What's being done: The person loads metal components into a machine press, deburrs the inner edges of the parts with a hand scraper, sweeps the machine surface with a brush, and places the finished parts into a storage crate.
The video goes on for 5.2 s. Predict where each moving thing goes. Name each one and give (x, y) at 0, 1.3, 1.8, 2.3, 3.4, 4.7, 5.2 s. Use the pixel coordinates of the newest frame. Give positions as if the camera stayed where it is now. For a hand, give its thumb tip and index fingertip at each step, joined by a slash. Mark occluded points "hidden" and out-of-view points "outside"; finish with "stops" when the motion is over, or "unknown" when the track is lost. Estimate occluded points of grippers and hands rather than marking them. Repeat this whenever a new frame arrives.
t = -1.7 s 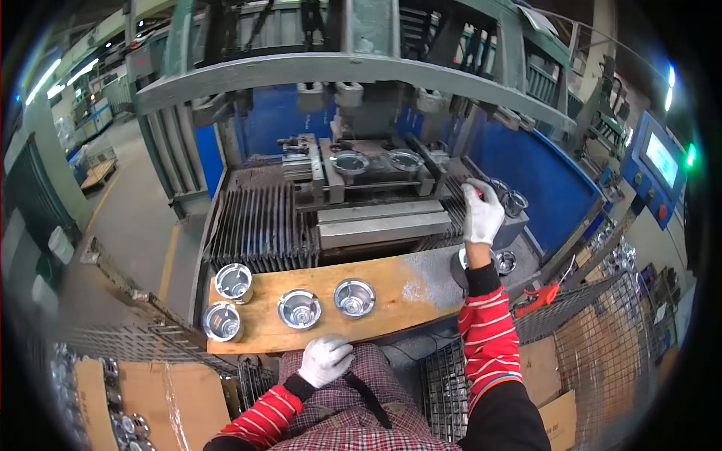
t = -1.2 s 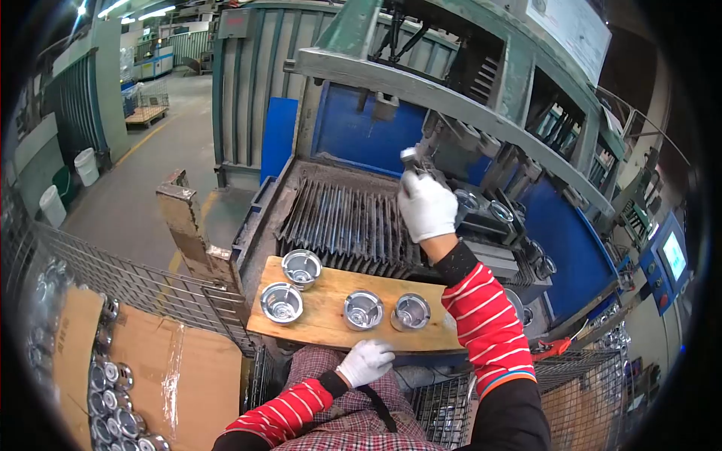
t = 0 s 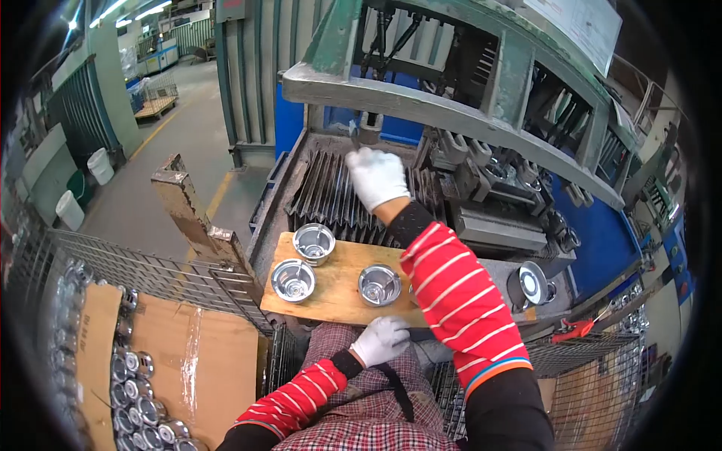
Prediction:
small hand brush: (355, 138) (528, 295) stops
shiny metal cup: hidden (434, 279) (461, 336) outside hidden hidden hidden
shiny metal cup: (379, 285) (379, 285) (454, 347) hidden hidden hidden hidden
left hand: (406, 343)/(404, 338) (370, 341)/(363, 324) (391, 367)/(397, 360) (451, 415)/(460, 413) (495, 365)/(496, 356) (323, 383)/(332, 355) (320, 370)/(321, 360)
right hand: (363, 169)/(363, 169) (418, 287)/(409, 266) (466, 366)/(470, 356) outside (482, 371)/(478, 370) (365, 299)/(358, 313) (321, 341)/(315, 340)

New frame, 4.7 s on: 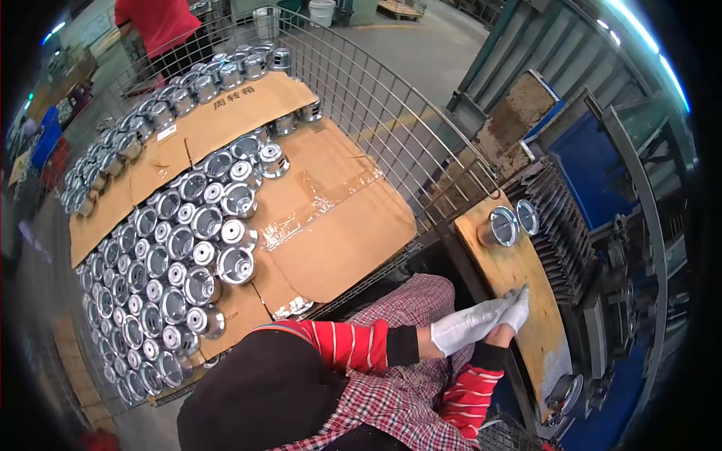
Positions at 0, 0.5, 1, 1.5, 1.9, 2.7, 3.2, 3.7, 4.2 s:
wire-frame eyeglasses: hidden hidden hidden hidden hidden hidden hidden (399, 227) (336, 215)
white work glove: hidden hidden (426, 256) (336, 224) (336, 224) (336, 224) (336, 224) hidden hidden
left hand: (490, 315)/(506, 300) (471, 305)/(486, 298) (397, 300)/(420, 299) (343, 233)/(364, 233) (362, 237)/(373, 245) (287, 221)/(306, 212) (275, 401)/(263, 401) (362, 204)/(353, 200) (304, 194)/(303, 199)
right hand: (528, 287)/(514, 292) (494, 285)/(483, 281) (453, 207)/(455, 196) (353, 253)/(359, 223) (357, 278)/(360, 251) outside/(588, 450) (558, 442)/outside (450, 245)/(440, 235) (376, 237)/(374, 232)

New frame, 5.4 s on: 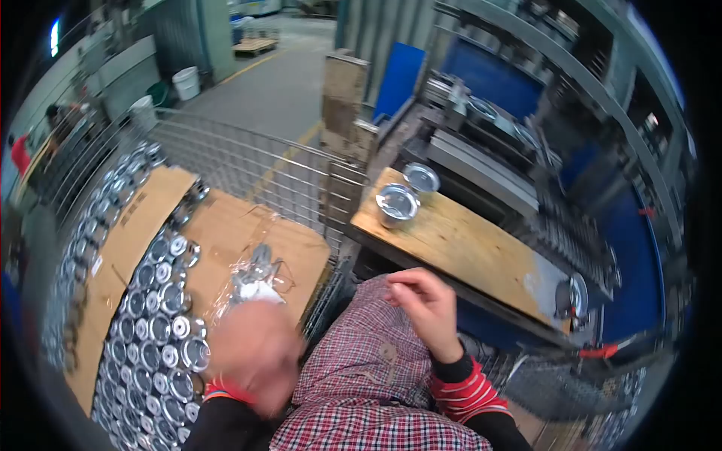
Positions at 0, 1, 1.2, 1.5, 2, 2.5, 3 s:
right hand: (393, 291)/(389, 280) (483, 336)/(491, 323) (538, 329)/(542, 318) (586, 323)/(583, 309) (628, 346)/(630, 328) (636, 323)/(635, 305) (662, 305)/(660, 283)

